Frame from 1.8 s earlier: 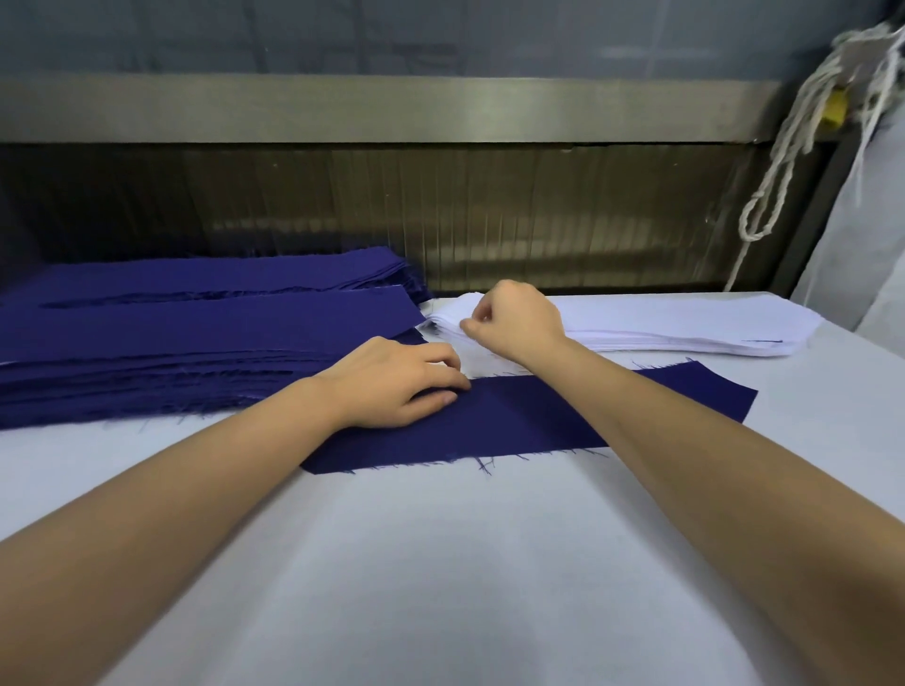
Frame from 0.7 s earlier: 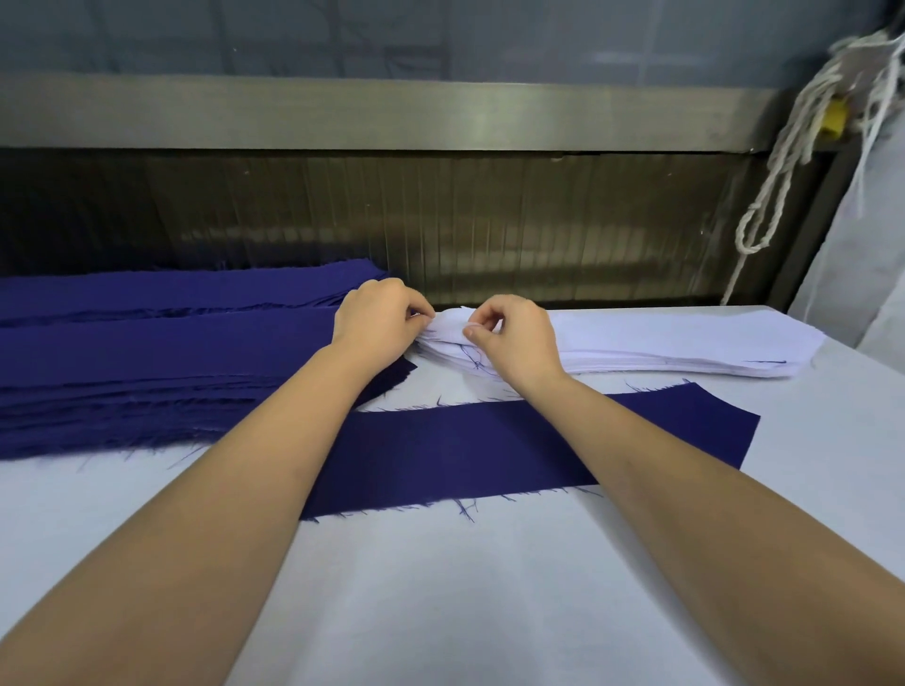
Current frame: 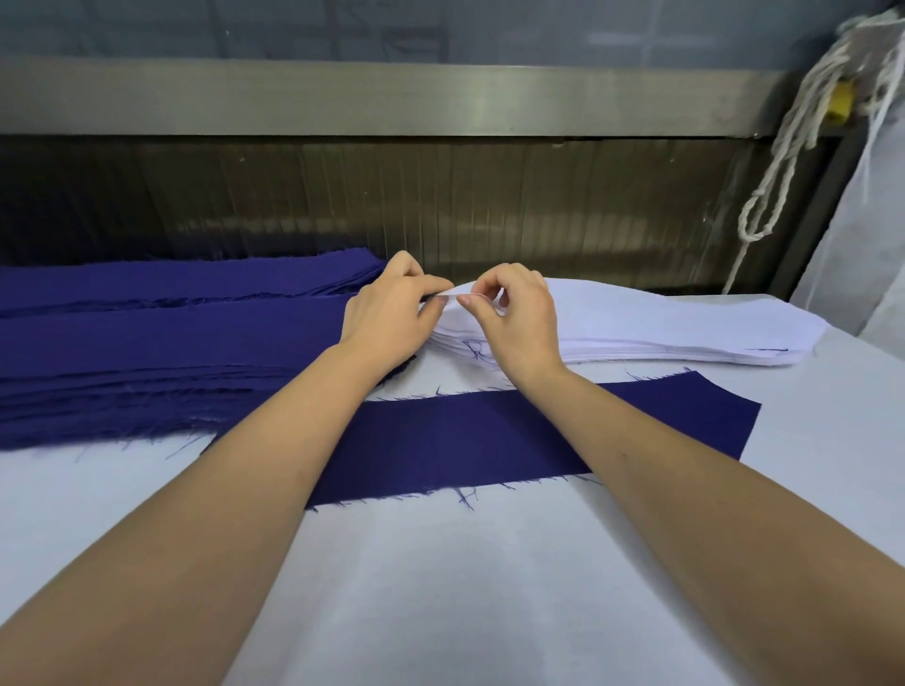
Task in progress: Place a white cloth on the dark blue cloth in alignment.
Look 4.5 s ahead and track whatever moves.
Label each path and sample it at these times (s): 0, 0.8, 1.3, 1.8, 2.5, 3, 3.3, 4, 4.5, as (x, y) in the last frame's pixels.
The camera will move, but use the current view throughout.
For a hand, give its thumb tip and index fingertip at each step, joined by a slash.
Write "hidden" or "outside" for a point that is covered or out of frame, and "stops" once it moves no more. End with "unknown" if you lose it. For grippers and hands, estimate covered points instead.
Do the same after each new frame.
white cloth strip: (622, 310) (521, 315) (483, 408) (485, 421) (491, 429) (491, 432) (494, 434) stops
left hand: (444, 286)/(453, 273) (348, 305)/(373, 292) (263, 423)/(301, 413) (254, 437)/(294, 430) (246, 447)/(276, 452) (253, 454)/(274, 460) (251, 450)/(271, 460) (239, 451)/(276, 456) (255, 444)/(281, 447)
right hand: (461, 292)/(471, 297) (621, 322)/(594, 308) (670, 404)/(624, 390) (685, 405)/(638, 401) (721, 415)/(688, 414) (733, 407)/(709, 417) (734, 412)/(713, 422) (733, 421)/(702, 430) (699, 380)/(694, 423)

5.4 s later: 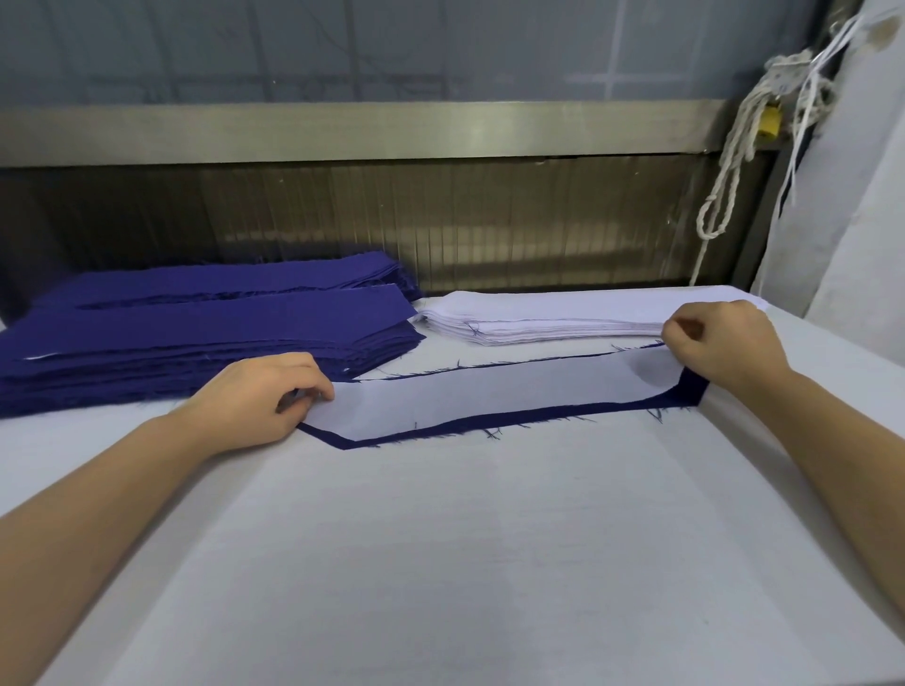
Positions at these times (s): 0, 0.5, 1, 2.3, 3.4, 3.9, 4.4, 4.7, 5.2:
white cloth strip: hidden hidden (601, 304) (599, 295) (498, 314) (484, 356) (487, 384) stops
left hand: (306, 397)/(331, 400) (316, 368)/(338, 372) (376, 313)/(392, 313) (463, 286)/(469, 252) (372, 323)/(385, 280) (322, 346)/(330, 335) (314, 392)/(333, 370) (318, 380)/(330, 359) (325, 398)/(340, 395)
right hand: (674, 320)/(674, 337) (647, 336)/(634, 334) (476, 306)/(477, 305) (480, 271)/(485, 277) (613, 320)/(596, 305) (659, 344)/(641, 342) (683, 349)/(643, 345) (651, 360)/(638, 351) (676, 354)/(645, 355)

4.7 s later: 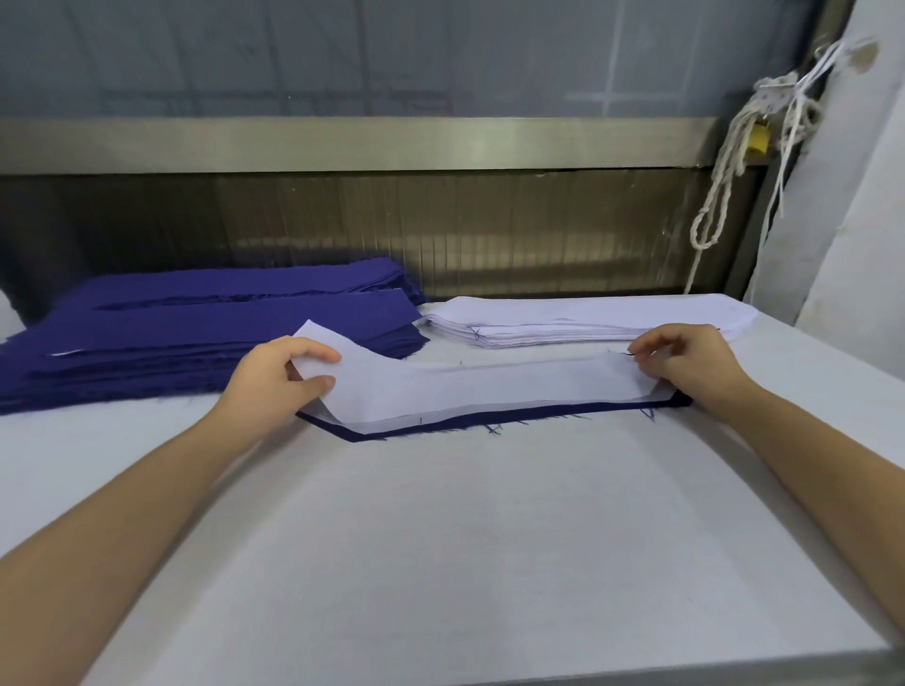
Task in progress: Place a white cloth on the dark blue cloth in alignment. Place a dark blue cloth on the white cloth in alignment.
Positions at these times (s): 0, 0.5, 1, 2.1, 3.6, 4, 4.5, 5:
white cloth strip: (488, 385) (490, 391) (492, 377) (491, 390) (490, 403) stops
left hand: (329, 378)/(340, 359) (335, 395)/(350, 392) (333, 386)/(349, 382) (334, 399)/(346, 391) (318, 285)/(314, 272) (318, 280)/(317, 277) (304, 275)/(306, 272) (289, 263)/(287, 257)
right hand: (645, 363)/(632, 354) (669, 358)/(639, 358) (684, 349)/(647, 347) (652, 357)/(636, 367) (369, 273)/(355, 269) (364, 263)/(350, 263) (339, 265)/(351, 263) (348, 239)/(342, 242)

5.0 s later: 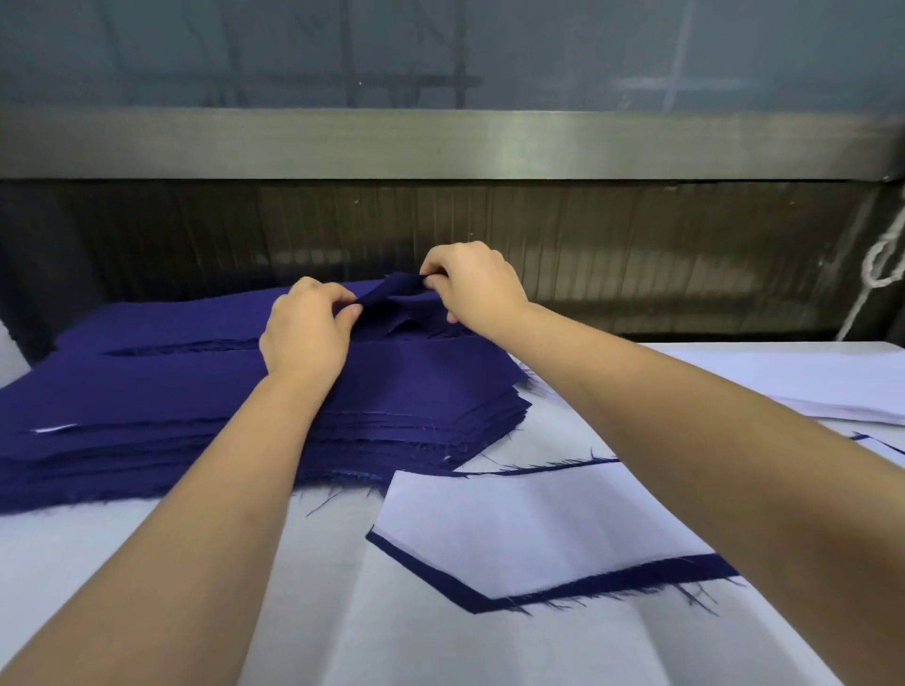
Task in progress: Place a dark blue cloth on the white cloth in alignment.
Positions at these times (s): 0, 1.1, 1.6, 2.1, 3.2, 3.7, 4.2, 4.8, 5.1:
dark blue cloth strip: (269, 315) (514, 347) (655, 475) (663, 488) (677, 517) (672, 513) (675, 521) (658, 513) (647, 510)
left hand: (351, 298)/(346, 288) (386, 339)/(385, 326) (422, 450)/(433, 439) (396, 469)/(420, 442) (467, 529)/(473, 536) (451, 545)/(454, 544) (446, 554)/(452, 557) (418, 500)/(456, 497) (414, 513)/(452, 489)
right hand: (429, 268)/(419, 272) (742, 362)/(739, 362) (887, 389)/(870, 418) (872, 456)/(824, 440) (893, 454)/(834, 445) (885, 455)/(836, 455) (900, 459)/(852, 455) (876, 462)/(844, 460) (853, 450)/(841, 430)

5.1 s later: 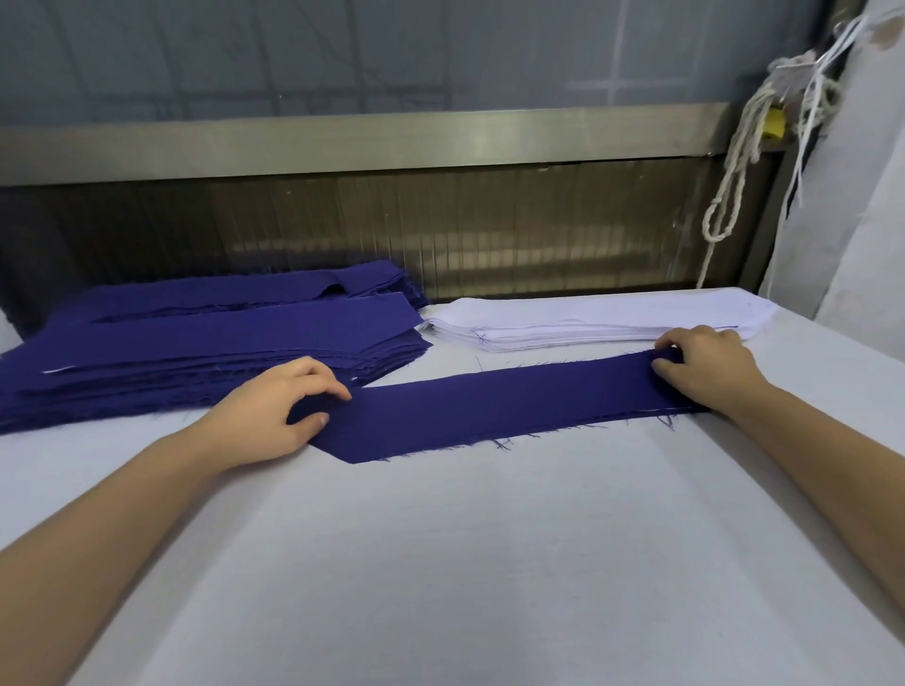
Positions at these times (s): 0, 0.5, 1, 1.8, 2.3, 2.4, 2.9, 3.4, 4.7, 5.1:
dark blue cloth strip: (498, 405) (498, 406) (482, 389) (287, 321) (226, 315) stops
left hand: (326, 414)/(353, 396) (331, 422)/(349, 381) (316, 377)/(318, 346) (121, 315)/(129, 320) unknown
right hand: (659, 359)/(658, 347) (656, 359)/(665, 343) (654, 341)/(653, 334) (475, 284)/(474, 282) (388, 282)/(391, 274) (385, 293)/(393, 284) (367, 284)/(372, 264) (348, 276)/(345, 283) (365, 236)/(352, 236) (361, 266)/(351, 256)

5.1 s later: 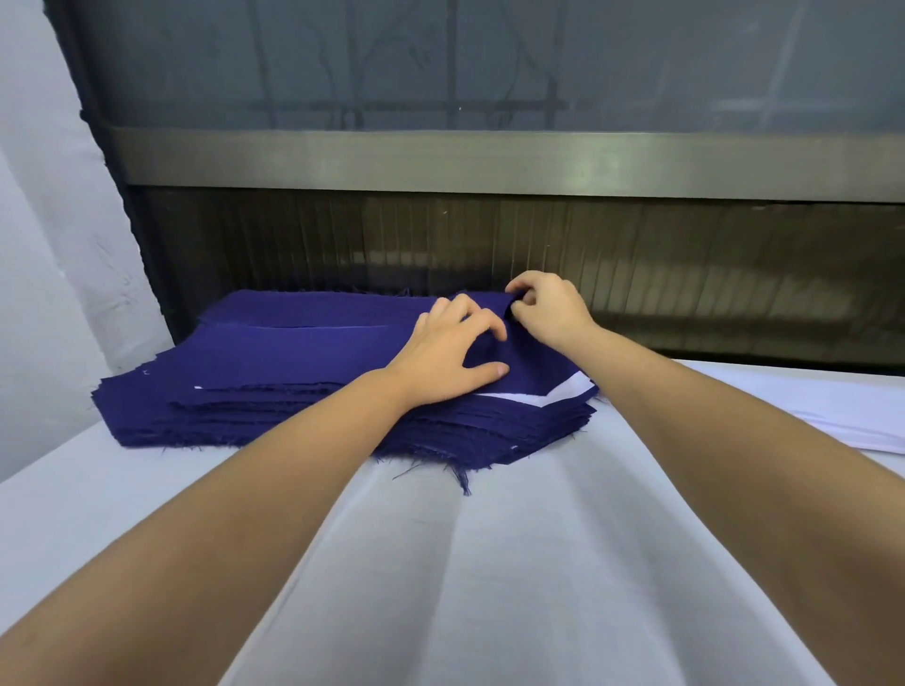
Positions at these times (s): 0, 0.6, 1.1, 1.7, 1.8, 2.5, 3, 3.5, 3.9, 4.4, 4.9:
dark blue cloth strip: (376, 308) (375, 309) (375, 309) (376, 309) (377, 309) (379, 310) (375, 310) (377, 309) (378, 309) (406, 294) (470, 301)
left hand: (505, 364)/(504, 334) (534, 401)/(534, 364) (538, 400)/(534, 337) (556, 402)/(529, 342) (551, 394)/(524, 347) (547, 396)/(546, 380) (543, 401)/(550, 385) (506, 327)/(501, 311) (495, 337)/(480, 317) (446, 321)/(413, 328) (430, 311)/(411, 301)
right hand: (517, 303)/(505, 290) (520, 329)/(497, 282) (527, 316)/(503, 281) (550, 309)/(528, 305) (549, 310)/(535, 306) (537, 328)/(535, 323) (535, 306)/(524, 309) (531, 272)/(511, 265) (527, 266)/(512, 249) (565, 272)/(553, 253) (655, 311)/(656, 304)

